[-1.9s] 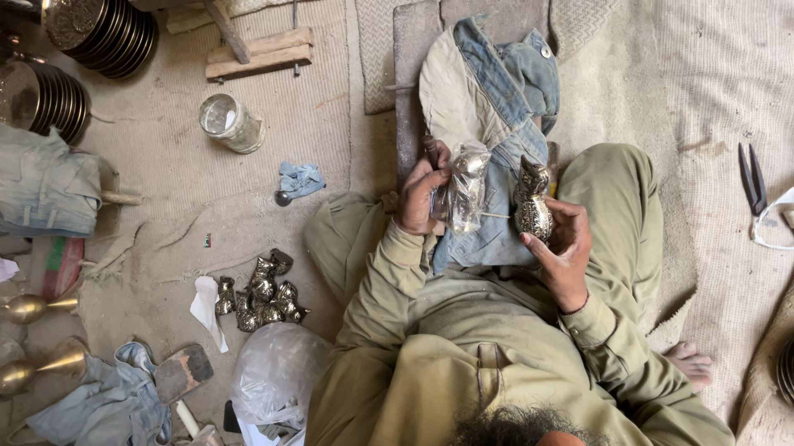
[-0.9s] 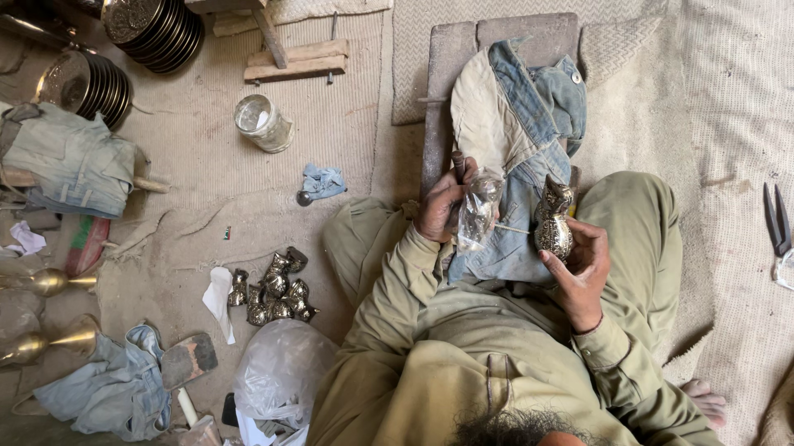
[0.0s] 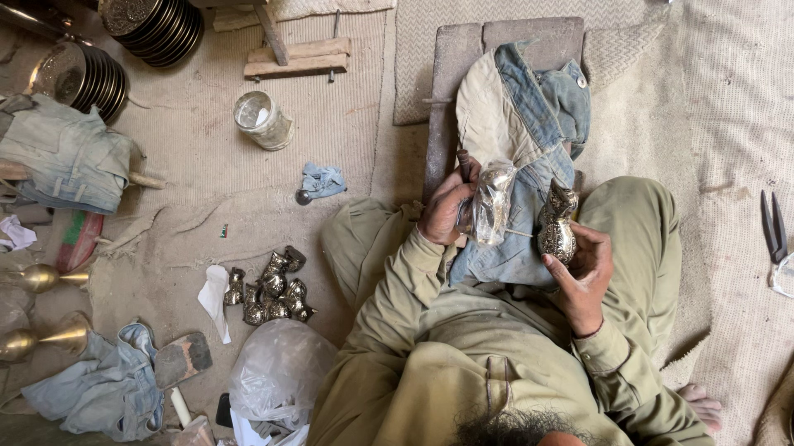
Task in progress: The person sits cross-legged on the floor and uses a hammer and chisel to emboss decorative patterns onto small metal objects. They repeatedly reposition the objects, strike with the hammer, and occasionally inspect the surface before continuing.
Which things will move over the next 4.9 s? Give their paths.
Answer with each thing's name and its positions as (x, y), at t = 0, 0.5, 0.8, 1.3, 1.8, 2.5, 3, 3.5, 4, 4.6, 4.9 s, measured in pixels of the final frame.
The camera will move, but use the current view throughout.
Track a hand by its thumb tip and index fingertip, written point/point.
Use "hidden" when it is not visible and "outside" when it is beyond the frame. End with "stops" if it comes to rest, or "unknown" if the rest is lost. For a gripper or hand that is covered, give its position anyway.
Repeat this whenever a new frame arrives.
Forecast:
plastic-wrapped brass figurine: (493, 203) (496, 196) (493, 199) (496, 196) (496, 194) (503, 187) (506, 184) (508, 181) (499, 187) (498, 190) (508, 194)
small steel chisel: (465, 166) (470, 168) (466, 167) (467, 165) (468, 165) (470, 166) (470, 166) (468, 168) (463, 158) (478, 150) (470, 147)
left hand: (474, 186)/(475, 177) (494, 207)/(498, 164) (486, 209)/(492, 157) (486, 205)/(494, 154) (489, 202)/(495, 160) (499, 193)/(492, 152) (488, 186)/(488, 168) (498, 193)/(485, 169) (509, 183)/(482, 148) (512, 181)/(506, 157) (510, 215)/(524, 169)

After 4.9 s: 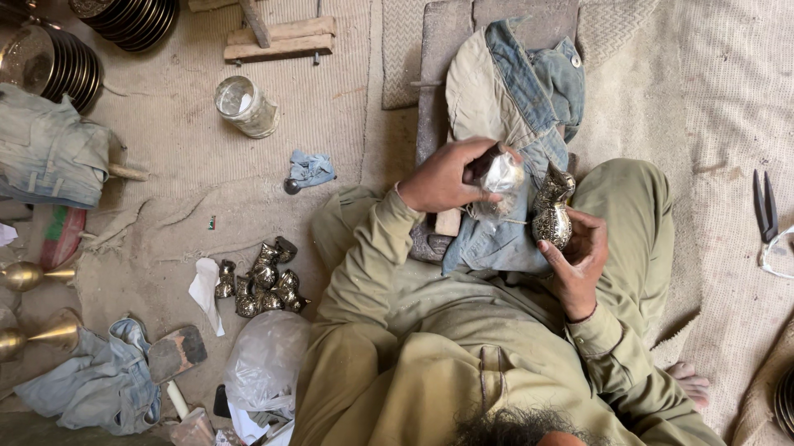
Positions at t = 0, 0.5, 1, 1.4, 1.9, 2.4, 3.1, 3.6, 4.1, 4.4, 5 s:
engraved brass cat figurine: (552, 211) (552, 211) (553, 209) (554, 209) (557, 212) (557, 217) (554, 211) (552, 211) (550, 210) (547, 213) (517, 191)
plastic-wrapped brass figurine: (499, 182) (488, 169) (493, 169) (494, 170) (495, 172) (490, 176) (486, 204) (354, 146) (370, 156) stops
small steel chisel: (459, 134) (447, 129) (460, 128) (463, 129) (462, 132) (456, 164) (446, 214) hidden hidden hidden (449, 194)
left hand: (502, 204)/(515, 156) (491, 130)/(482, 149) (508, 137)/(480, 150) (512, 139)/(478, 150) (491, 133)/(485, 134) (470, 130)/(495, 135) (486, 226)/(491, 198) (346, 137)/(332, 133) (379, 153)/(361, 145) (376, 156)/(358, 142) (477, 184)/(476, 162)
right hand: (542, 240)/(568, 212) (542, 241)/(568, 212) (542, 240)/(569, 211) (542, 239)/(569, 211) (547, 243)/(573, 215) (547, 248)/(572, 217) (545, 241)/(570, 214) (543, 241)/(569, 213) (541, 242)/(568, 213) (532, 243)/(563, 214) (511, 223)/(535, 187)

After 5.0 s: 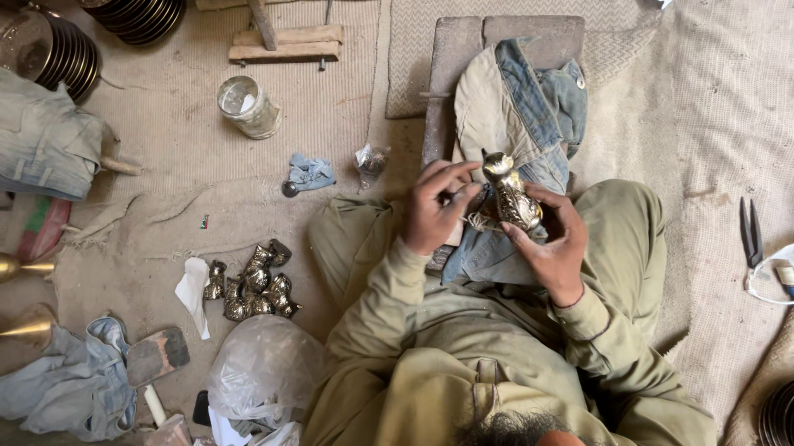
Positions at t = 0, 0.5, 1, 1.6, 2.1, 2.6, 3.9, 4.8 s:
engraved brass cat figurine: (512, 196) (496, 175) (492, 173) (491, 177) (496, 177) (499, 179) (477, 177) (461, 171)
plastic-wrapped brass figurine: (370, 164) (370, 164) (362, 158) (367, 163) (415, 210) (426, 226) (449, 220) (458, 229)
small steel chisel: (447, 197) (447, 182) (382, 175) (324, 169) (377, 183) (392, 194) (420, 194) (431, 202)
left hand: (474, 188)/(473, 166) (464, 167)/(469, 151) (372, 162)/(348, 143) (344, 162)/(342, 142) (392, 183)/(424, 158) (401, 199)/(431, 167) (431, 203)/(458, 166) (445, 208)/(466, 169)
right hand: (505, 227)/(530, 192) (492, 223)/(520, 188) (501, 215)/(523, 182) (501, 215)/(521, 182) (503, 213)/(525, 181) (503, 215)/(525, 181) (479, 228)/(483, 194) (486, 233)/(482, 199)

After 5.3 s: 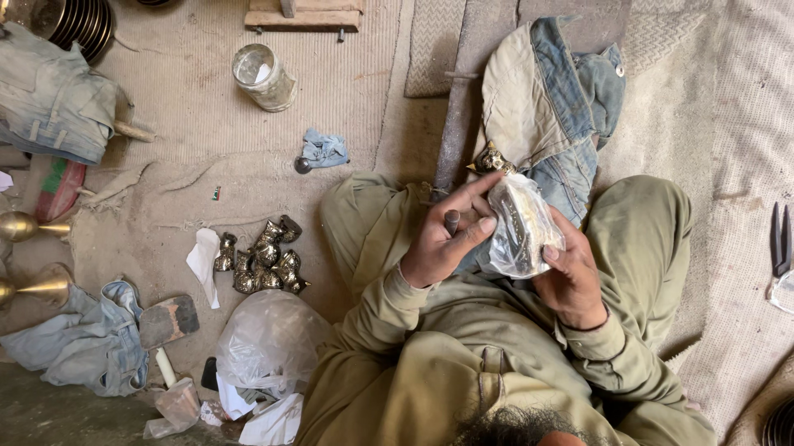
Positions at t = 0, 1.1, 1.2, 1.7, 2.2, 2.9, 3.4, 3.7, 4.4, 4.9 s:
engraved brass cat figurine: (491, 164) (491, 164) (483, 176) (489, 185) (506, 173) (499, 176) stops
plastic-wrapped brass figurine: (522, 225) (369, 172) (365, 143) (387, 157) stops
small steel chisel: (452, 223) hidden hidden hidden (475, 213) (483, 212) (467, 229) (462, 219) (464, 218) (461, 154)
wooden mallet stick with yellow end: hidden hidden hidden hidden hidden hidden hidden hidden (658, 217) (619, 255)
left hand: (494, 222)/(501, 174) (371, 176)/(362, 163) (376, 146)/(361, 140) (389, 162)/(374, 136) (500, 215)/(489, 184) (501, 216)/(483, 192) (470, 232)/(476, 220) (472, 221)/(474, 209) (477, 221)/(472, 208) (471, 166)/(475, 145)
right hand: (544, 251)/(527, 201) (495, 239)/(526, 195) (489, 234)/(521, 179) (493, 223)/(537, 167) (534, 181)/(539, 130) (535, 173)/(518, 136) (577, 214)/(574, 192) (569, 211)/(565, 203) (643, 239)/(687, 194) (554, 232)/(593, 216)

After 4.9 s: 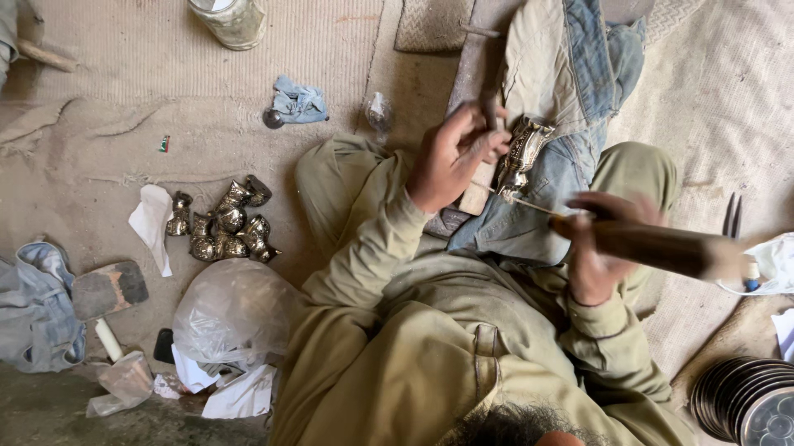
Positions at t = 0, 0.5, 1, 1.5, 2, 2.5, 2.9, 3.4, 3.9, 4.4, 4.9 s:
small steel chisel: (491, 121) (531, 98) (550, 93) (565, 82) (550, 86) (557, 84) (551, 85) (561, 87) (546, 87) (554, 93) (555, 92)
wooden mallet stick with yellow end: (648, 244) (637, 154) (693, 117) (667, 107) (678, 88) (691, 89) (685, 91) (654, 105) (666, 79) (648, 104) (697, 76)
left hand: (503, 137)/(508, 113) (549, 117)/(547, 86) (557, 114)/(563, 79) (557, 112)/(568, 70) (553, 115)/(562, 69) (549, 116)/(557, 72) (548, 115)/(557, 69) (546, 119)/(559, 76) (543, 121)/(545, 79) (547, 124)/(558, 80) (550, 125)/(555, 78)
right hand: (578, 215)/(626, 203) (593, 214)/(627, 180) (713, 165)/(736, 120) (730, 167)/(729, 116) (729, 142)/(718, 100) (726, 164)/(720, 107) (730, 157)/(727, 101) (696, 160)/(702, 115) (707, 142)/(691, 97) (714, 138)/(710, 91) (718, 138)/(730, 88)

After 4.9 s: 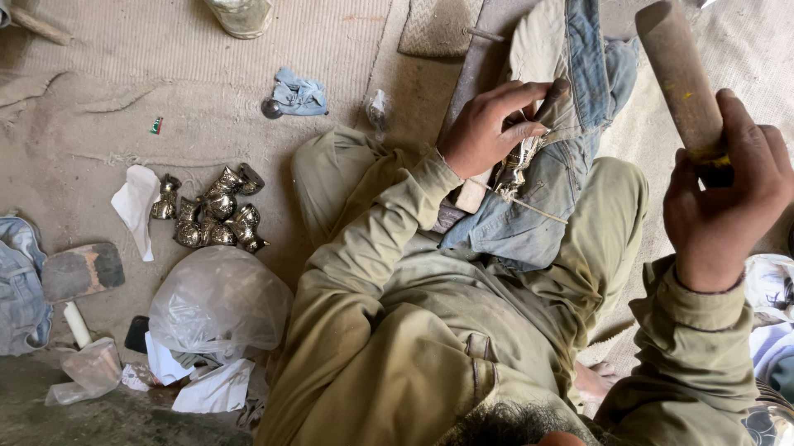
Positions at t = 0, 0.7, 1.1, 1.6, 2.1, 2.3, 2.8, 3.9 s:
small steel chisel: (551, 102) (553, 97) (535, 91) (537, 95) (538, 93) (543, 106) (540, 100) (532, 98)
wooden mallet stick with yellow end: (686, 92) (670, 100) (640, 77) (660, 79) (630, 94) (621, 107) (673, 76) (614, 105)
left hand: (544, 133)/(552, 89) (546, 130)/(551, 86) (542, 126)/(537, 95) (541, 127)/(544, 89) (543, 126)/(549, 85) (543, 132)/(552, 91) (542, 133)/(548, 92) (538, 133)/(537, 100)
right hand: (702, 151)/(716, 105) (704, 161)/(701, 118) (688, 114)/(674, 88) (705, 136)/(706, 86) (704, 138)/(691, 95) (697, 137)/(690, 100) (699, 129)/(690, 98) (703, 133)/(685, 110)

